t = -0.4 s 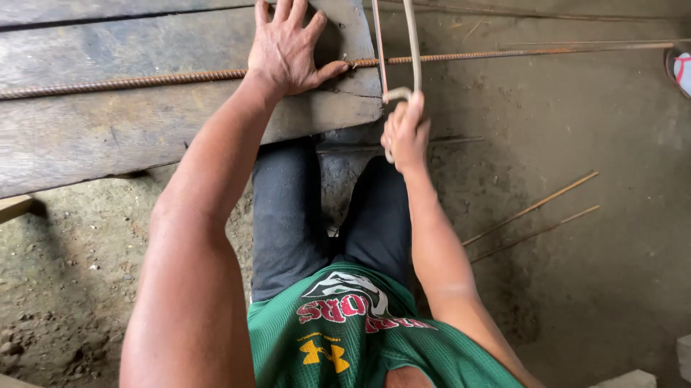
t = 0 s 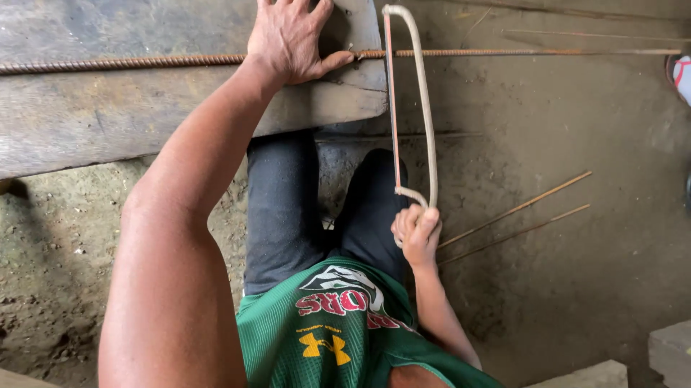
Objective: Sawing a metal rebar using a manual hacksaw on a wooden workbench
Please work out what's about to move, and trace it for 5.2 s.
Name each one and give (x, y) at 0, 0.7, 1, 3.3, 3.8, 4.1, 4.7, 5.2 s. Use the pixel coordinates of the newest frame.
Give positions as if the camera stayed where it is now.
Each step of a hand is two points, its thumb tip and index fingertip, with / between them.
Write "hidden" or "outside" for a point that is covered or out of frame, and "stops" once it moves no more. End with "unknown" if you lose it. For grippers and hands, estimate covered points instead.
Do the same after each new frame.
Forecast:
hacksaw with bent rebar frame: (410, 121) (409, 29) (407, 26) (411, 41) (412, 71) (401, 73) (403, 33) (413, 20)
left hand: (352, 56)/(324, 7) (338, 84)/(327, 77) (230, 276)/(219, 251) (331, 8)/outside (333, 3)/outside (322, 5)/outside outside outside
right hand: (435, 204)/(405, 207) (436, 80)/(410, 122) (446, 81)/(418, 124) (414, 106)/(406, 93) (424, 147)/(416, 158) (414, 153)/(409, 138) (412, 107)/(411, 89) (440, 117)/(418, 126)

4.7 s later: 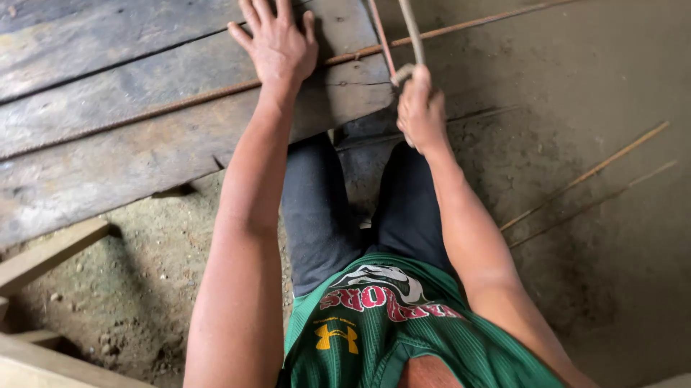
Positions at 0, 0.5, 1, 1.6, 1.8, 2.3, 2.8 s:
hacksaw with bent rebar frame: (397, 32) (402, 17) (424, 114) (424, 103) (417, 82) (420, 105) (395, 16)
right hand: (421, 101)/(417, 84) (449, 104)/(429, 117) (455, 195)/(446, 209) (456, 174)/(443, 191) (448, 161)/(443, 168) (446, 189)/(431, 188) (423, 115)/(420, 98)

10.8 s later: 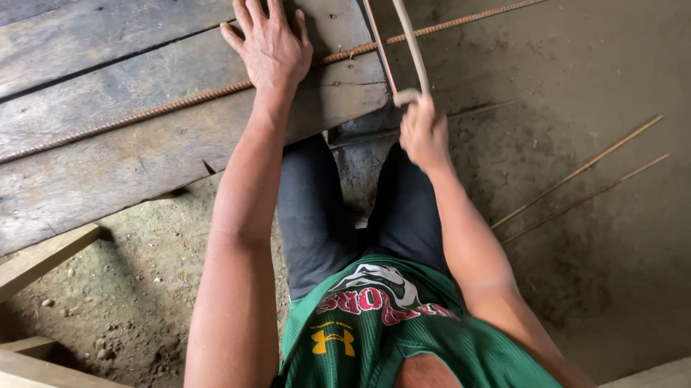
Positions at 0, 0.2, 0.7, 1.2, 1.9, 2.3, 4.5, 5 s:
hacksaw with bent rebar frame: (398, 45) (387, 17) (389, 13) (399, 73) (377, 44) (386, 26) (412, 48) (416, 113)
left hand: (298, 15)/outside (295, 17)/(272, 8) (370, 154)/(374, 156) (378, 146)/(376, 148) (391, 177)/(385, 171) (398, 183)/(395, 173) unknown
right hand: (428, 113)/(420, 124) (416, 85)/(410, 78) (421, 70)/(397, 94) (416, 72)/(413, 87) (389, 81)/(383, 94) (415, 81)/(411, 89) (454, 118)/(438, 107) (450, 189)/(442, 215)

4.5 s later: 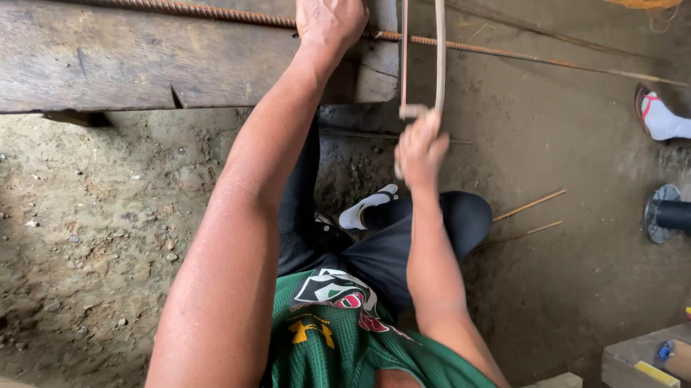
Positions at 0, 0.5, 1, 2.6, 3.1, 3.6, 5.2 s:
hacksaw with bent rebar frame: (422, 54) (419, 115) (422, 26) (427, 34) (412, 99) (411, 84) (412, 115)
right hand: (439, 135)/(428, 119) (430, 198)/(413, 222) (436, 86)/(420, 104) (437, 117)/(422, 132) (425, 197)/(420, 194) (405, 177)/(406, 167) (422, 202)/(413, 213)

